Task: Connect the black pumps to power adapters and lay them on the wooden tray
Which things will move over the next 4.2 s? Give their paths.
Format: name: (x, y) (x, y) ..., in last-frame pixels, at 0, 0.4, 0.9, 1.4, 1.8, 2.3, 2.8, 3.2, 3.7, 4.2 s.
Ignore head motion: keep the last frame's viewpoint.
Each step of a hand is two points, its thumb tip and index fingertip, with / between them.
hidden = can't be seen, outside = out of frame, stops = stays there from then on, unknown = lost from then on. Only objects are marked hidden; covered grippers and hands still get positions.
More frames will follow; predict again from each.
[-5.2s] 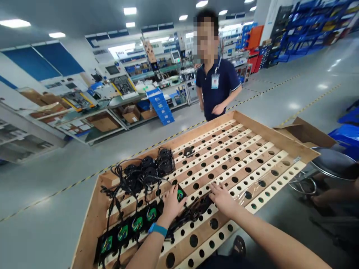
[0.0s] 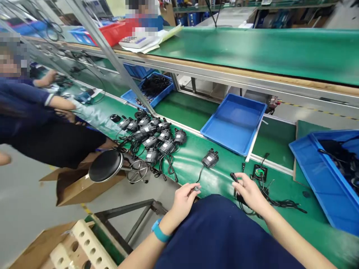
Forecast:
left hand: (199, 190)/(202, 187) (213, 190)/(220, 186) (216, 189)/(215, 189) (213, 185)/(214, 189) (216, 187)/(214, 192) (203, 184)/(205, 186) (193, 178)/(194, 180) (197, 177)/(199, 180) (209, 181)/(211, 185) (217, 181)/(212, 166)
right hand: (234, 183)/(232, 181) (232, 196)/(228, 198) (225, 195)/(222, 193) (225, 196)/(225, 195) (224, 197)/(223, 195) (204, 189)/(210, 187) (193, 182)/(199, 183) (200, 180)/(204, 188) (210, 187)/(214, 189) (219, 164)/(220, 177)

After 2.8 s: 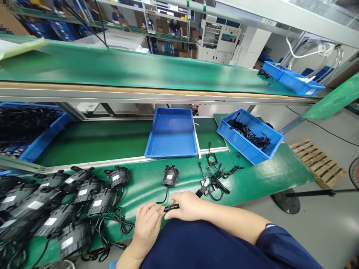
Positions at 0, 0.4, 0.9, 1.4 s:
left hand: (162, 211)/(164, 212) (166, 205)/(169, 207) (180, 199)/(183, 201) (187, 193)/(175, 182)
right hand: (164, 214)/(172, 210) (171, 205)/(179, 210) (184, 203)/(188, 202) (181, 176)/(187, 187)

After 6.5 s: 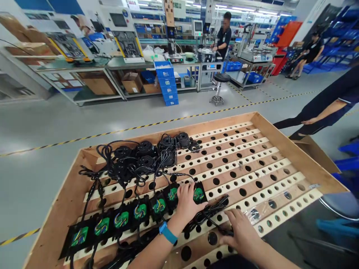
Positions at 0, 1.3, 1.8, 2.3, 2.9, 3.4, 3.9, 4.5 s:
right hand: (223, 234)/(221, 214) (250, 256)/(251, 236) outside outside outside unknown

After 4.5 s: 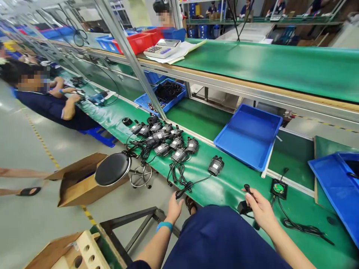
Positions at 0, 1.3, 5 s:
power adapter with green board: (245, 207) (270, 207) hidden
left hand: (182, 199)/(177, 193) (219, 200)/(223, 195) (226, 190)/(222, 192)
right hand: (246, 194)/(241, 191) (232, 206)/(225, 204) (228, 192)/(229, 202)

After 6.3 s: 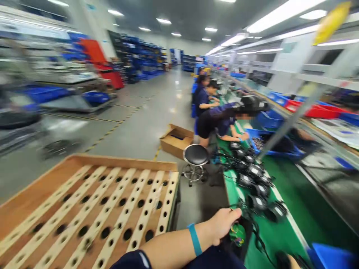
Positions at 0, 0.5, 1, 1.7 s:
black pump with cable: hidden hidden (73, 209) outside
power adapter with green board: (238, 234) (156, 203) outside outside
left hand: (240, 210)/(241, 223) (151, 190)/(157, 187) outside outside

